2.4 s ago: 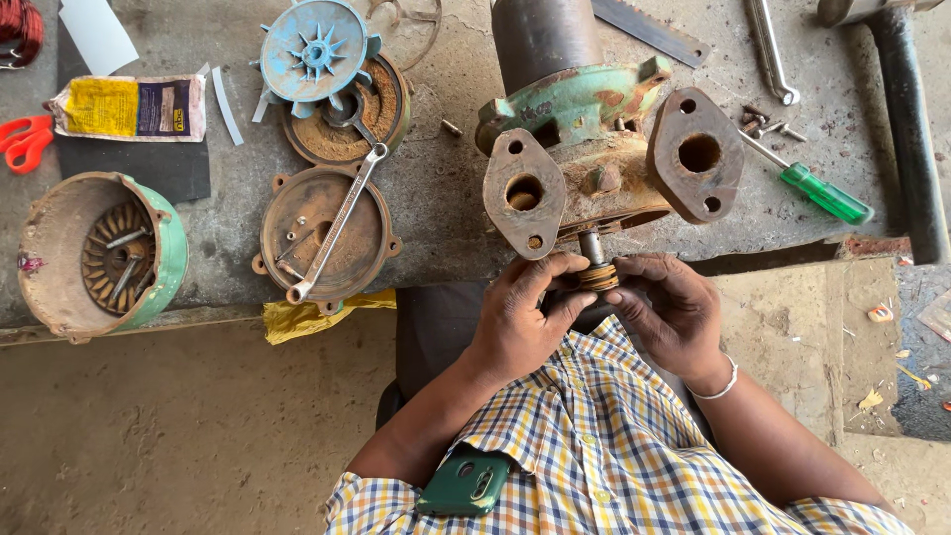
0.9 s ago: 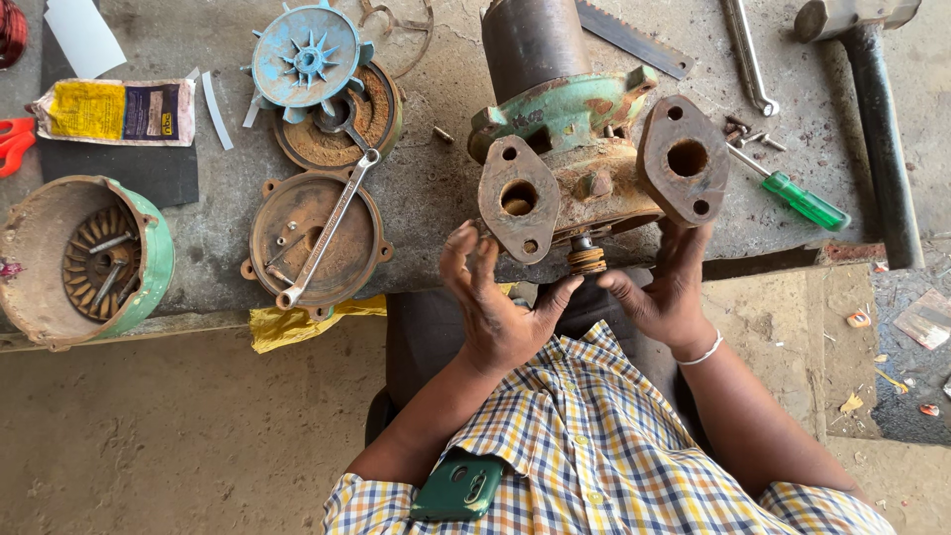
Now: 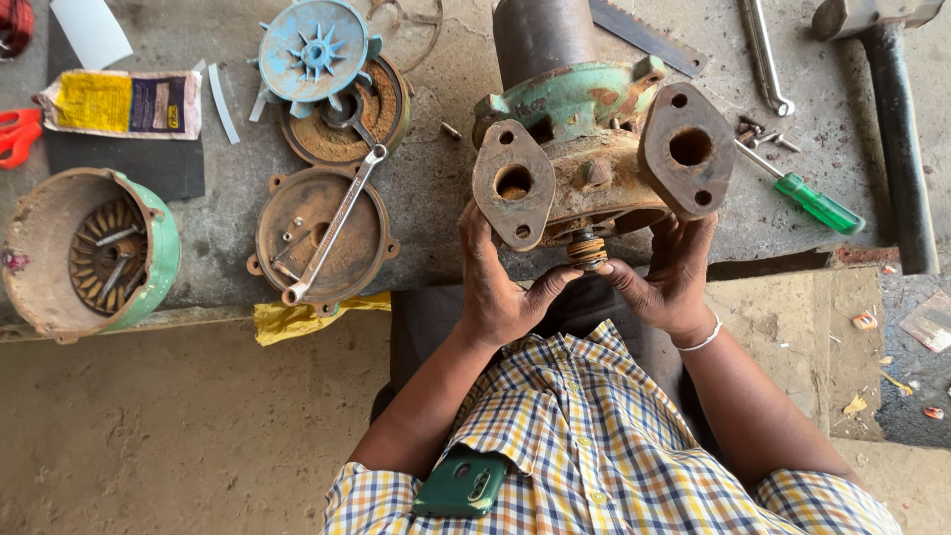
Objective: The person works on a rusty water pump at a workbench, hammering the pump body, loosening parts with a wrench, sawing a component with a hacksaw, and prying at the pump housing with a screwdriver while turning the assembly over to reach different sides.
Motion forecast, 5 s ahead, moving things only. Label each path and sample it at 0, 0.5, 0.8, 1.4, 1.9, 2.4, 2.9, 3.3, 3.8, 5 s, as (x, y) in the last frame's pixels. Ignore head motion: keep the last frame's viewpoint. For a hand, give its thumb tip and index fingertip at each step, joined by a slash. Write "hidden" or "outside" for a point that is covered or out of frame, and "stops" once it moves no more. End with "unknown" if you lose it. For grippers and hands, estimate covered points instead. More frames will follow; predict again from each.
rusty green water pump assembly: (585, 141) (581, 117) (579, 105) stops
small brass spring seal: (588, 251) (586, 225) (581, 207) (577, 193) (577, 190) (577, 187) (573, 189) stops
left hand: (577, 276)/(490, 202) (575, 250)/(480, 169) (565, 234)/(470, 148) (557, 210)/(475, 136) (558, 202)/(473, 133) (564, 197)/(474, 135) (549, 222)/(468, 162) (558, 233)/(573, 222) (567, 232)/(573, 215) (558, 216)/(480, 133)
right hand: (602, 272)/(687, 181) (610, 253)/(705, 139) (607, 231)/(703, 124) (601, 208)/(698, 128) (598, 201)/(700, 132) (597, 194)/(700, 133) (610, 218)/(713, 143) (594, 225)/(601, 219) (588, 221)/(598, 212) (590, 219)/(712, 122)

